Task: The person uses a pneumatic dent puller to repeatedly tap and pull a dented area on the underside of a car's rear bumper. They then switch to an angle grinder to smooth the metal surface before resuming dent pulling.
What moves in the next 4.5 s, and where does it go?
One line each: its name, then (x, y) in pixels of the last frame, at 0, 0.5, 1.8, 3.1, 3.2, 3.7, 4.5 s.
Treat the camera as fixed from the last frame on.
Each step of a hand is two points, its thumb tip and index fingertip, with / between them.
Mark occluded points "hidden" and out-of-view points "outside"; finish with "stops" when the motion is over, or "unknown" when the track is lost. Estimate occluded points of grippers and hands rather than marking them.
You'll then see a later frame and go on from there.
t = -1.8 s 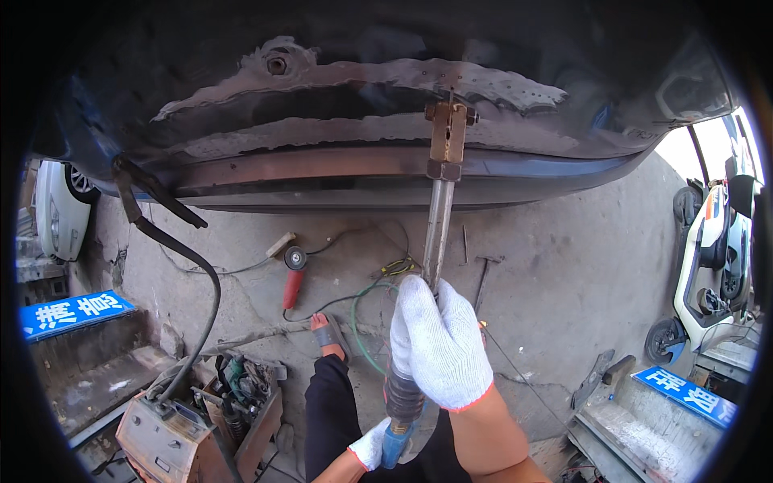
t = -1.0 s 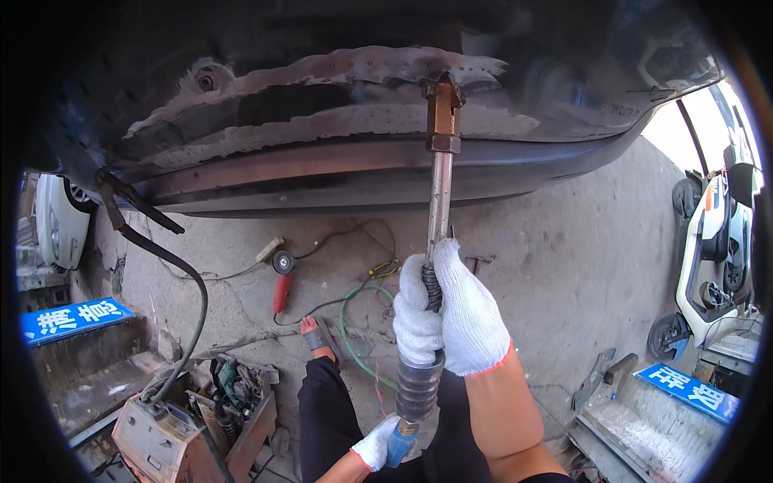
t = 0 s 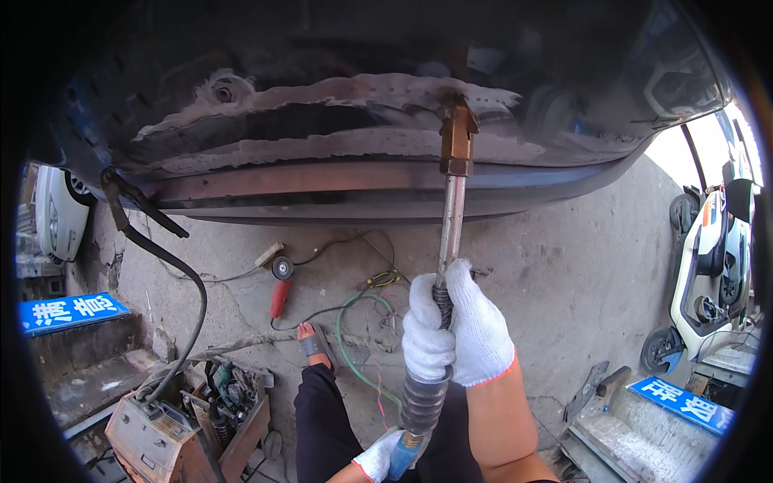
metal slide-hammer dent puller with blue handle: (446, 268) (448, 273) (430, 276) (391, 280) stops
left hand: (412, 433)/(419, 440) (414, 437)/(422, 444) (398, 426)/(410, 437) (371, 433)/(384, 436) stops
right hand: (457, 255)/(438, 320) (457, 253)/(437, 319) (455, 254)/(435, 327) (367, 252)/(352, 335) (371, 251)/(354, 334) (375, 251)/(358, 335) (323, 322)/(315, 342)

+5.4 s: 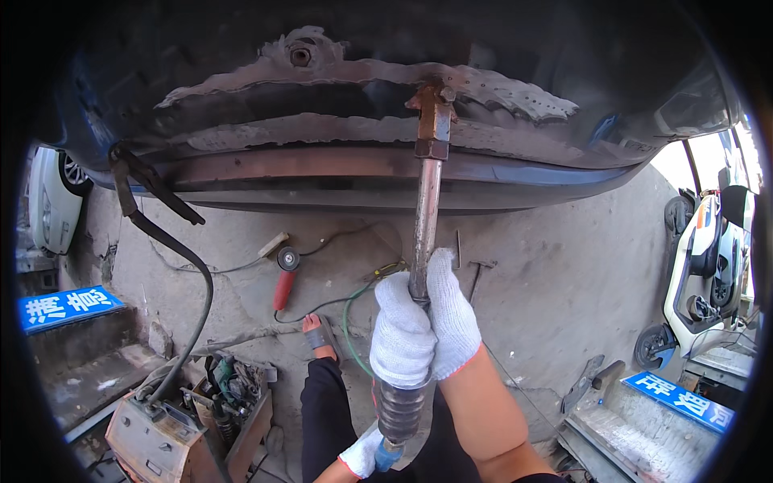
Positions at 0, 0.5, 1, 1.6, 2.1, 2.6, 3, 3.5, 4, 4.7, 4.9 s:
metal slide-hammer dent puller with blue handle: (420, 268) (452, 274) (431, 270) (419, 279) (406, 276) (398, 260) (419, 277) (412, 269) (411, 264) (409, 280) (405, 277)
left hand: (393, 425)/(404, 429) (399, 419)/(407, 423) (389, 426)/(397, 431) (385, 422)/(393, 430) (393, 424)/(407, 430) (378, 420)/(394, 426) (390, 422)/(398, 430) (381, 423)/(390, 431) (382, 421)/(392, 427) (384, 418)/(395, 426) (388, 418)/(395, 428)
right hand: (439, 246)/(423, 322) (448, 266)/(425, 333) (405, 260)/(394, 315) (350, 338)/(354, 344) (367, 338)/(374, 326) (391, 269)/(372, 309) (408, 282)/(387, 324) (388, 264)/(366, 312) (391, 256)/(367, 308) (335, 346)/(346, 347) (366, 310)/(362, 315)

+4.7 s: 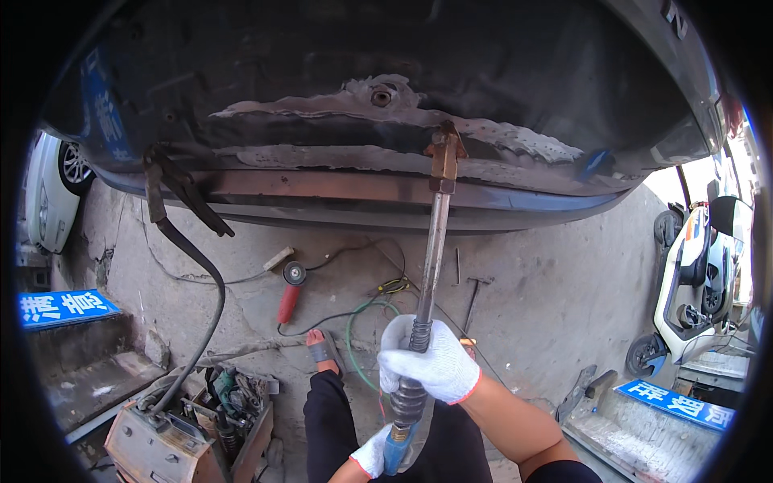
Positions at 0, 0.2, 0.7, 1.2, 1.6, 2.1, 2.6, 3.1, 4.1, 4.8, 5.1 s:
metal slide-hammer dent puller with blue handle: (428, 293) (425, 291) (436, 275) (455, 295) (414, 267) (400, 273) (409, 276) (425, 277) (394, 279) (388, 283) (383, 278)
left hand: (397, 424)/(408, 431) (402, 423)/(409, 433) (392, 424)/(401, 430) (387, 406)/(396, 412) (386, 404)/(396, 411) (385, 410)/(395, 417) (385, 417)/(396, 423) (387, 421)/(396, 424) (378, 421)/(387, 422) (360, 426)/(369, 432) (360, 426)/(369, 433)
right hand: (381, 350)/(390, 351) (412, 317)/(406, 322) (411, 287)/(394, 315) (426, 320)/(406, 337) (394, 287)/(376, 311) (346, 349)/(357, 349) (357, 347)/(361, 332) (416, 256)/(397, 319) (350, 287)/(341, 331) (391, 257)/(365, 323) (386, 251)/(360, 316)

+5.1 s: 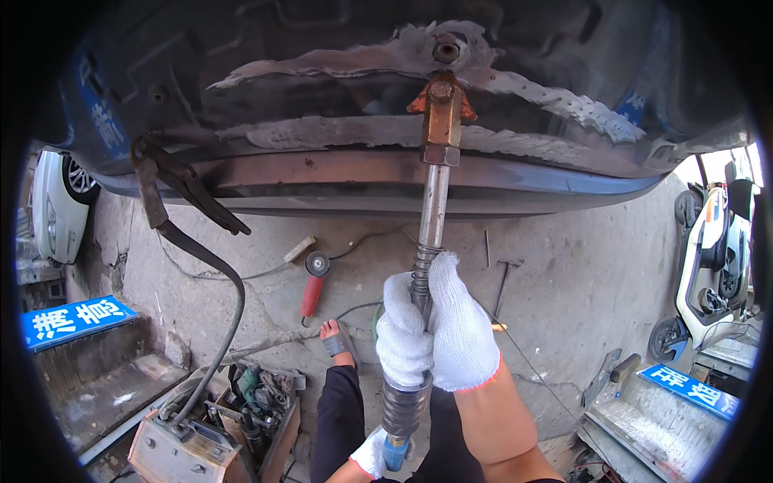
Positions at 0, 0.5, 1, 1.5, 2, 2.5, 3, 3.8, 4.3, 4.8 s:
metal slide-hammer dent puller with blue handle: (423, 270) (433, 272) (419, 275) (428, 282) (412, 284) (399, 282) (404, 287) (421, 248) (543, 346) (546, 407)
left hand: (396, 425)/(405, 432) (397, 426)/(407, 433) (394, 426)/(405, 434) (395, 429)/(409, 439) (402, 436)/(416, 445) (421, 431)/(434, 438) (422, 434)/(430, 439) (393, 433)/(401, 427) (400, 408)/(395, 394) (404, 395)/(392, 378)
right hand: (443, 246)/(414, 327) (450, 244)/(424, 328) (409, 307)/(395, 341) (358, 387)/(386, 388) (364, 395)/(386, 394) (364, 385)/(387, 388) (368, 381)/(382, 382) (425, 265)/(404, 328) (570, 346)/(532, 380) (665, 371)/(618, 397)

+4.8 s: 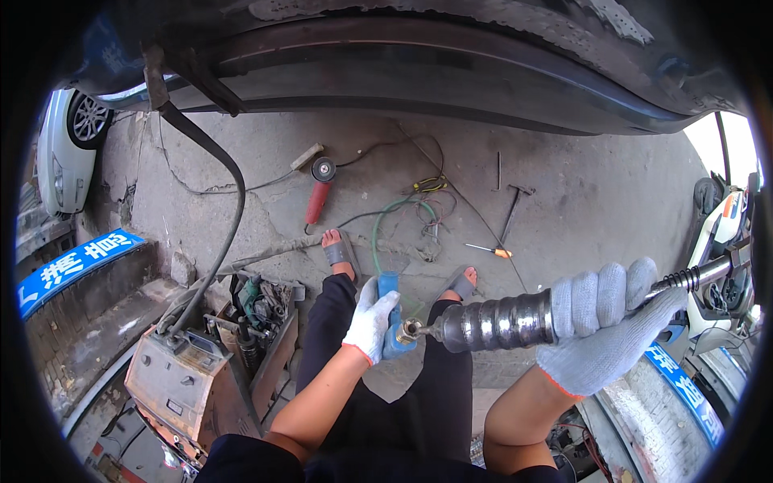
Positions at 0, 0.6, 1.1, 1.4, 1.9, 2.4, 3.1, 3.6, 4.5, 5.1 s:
metal slide-hammer dent puller with blue handle: (543, 318) (465, 193) (419, 143) (414, 144) (414, 160) (399, 153) (392, 152) (444, 171) (428, 111) (368, 98)
left hand: (395, 293)/(386, 276) (402, 344)/(412, 340) (377, 335)/(388, 336) (377, 338)/(387, 339) (378, 334)/(395, 336) (377, 338)/(390, 332) (384, 342)/(396, 343) (392, 343)/(402, 349) unknown
right hand: (682, 294)/(630, 307) (433, 175)/(412, 239) (388, 96)/(355, 161) (391, 95)/(351, 160) (311, 217)/(331, 223) (409, 82)/(389, 169) (362, 124)/(336, 168) (417, 159)/(386, 186) (434, 104)/(400, 169) (375, 92)/(347, 162)

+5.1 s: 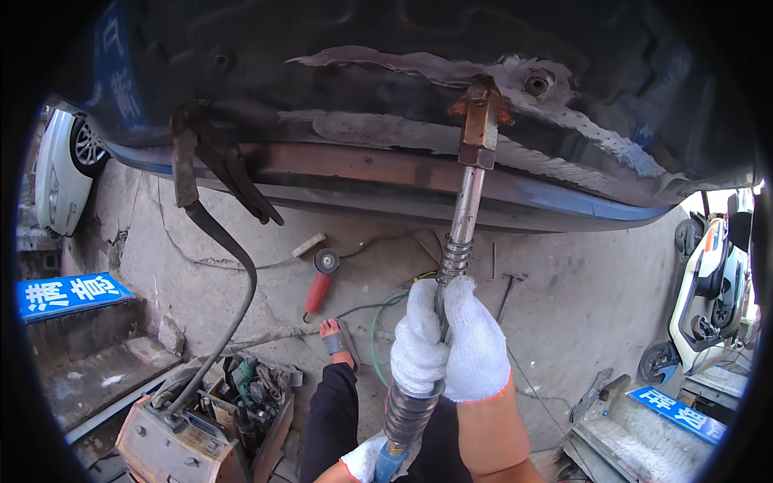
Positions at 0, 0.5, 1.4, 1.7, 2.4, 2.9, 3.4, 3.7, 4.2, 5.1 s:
metal slide-hammer dent puller with blue handle: (452, 270) (455, 277) (449, 280) (435, 262) (433, 262) (421, 273) (444, 281) (431, 269) (438, 285) (438, 287)
right hand: (460, 266)/(430, 330) (422, 312)/(399, 339) (477, 252)/(459, 338) (435, 272)/(416, 328) (432, 277)/(421, 329) (412, 301)/(405, 329) (435, 307)/(432, 332) (415, 289)/(414, 321) (371, 346)/(386, 357) (460, 259)/(450, 343)

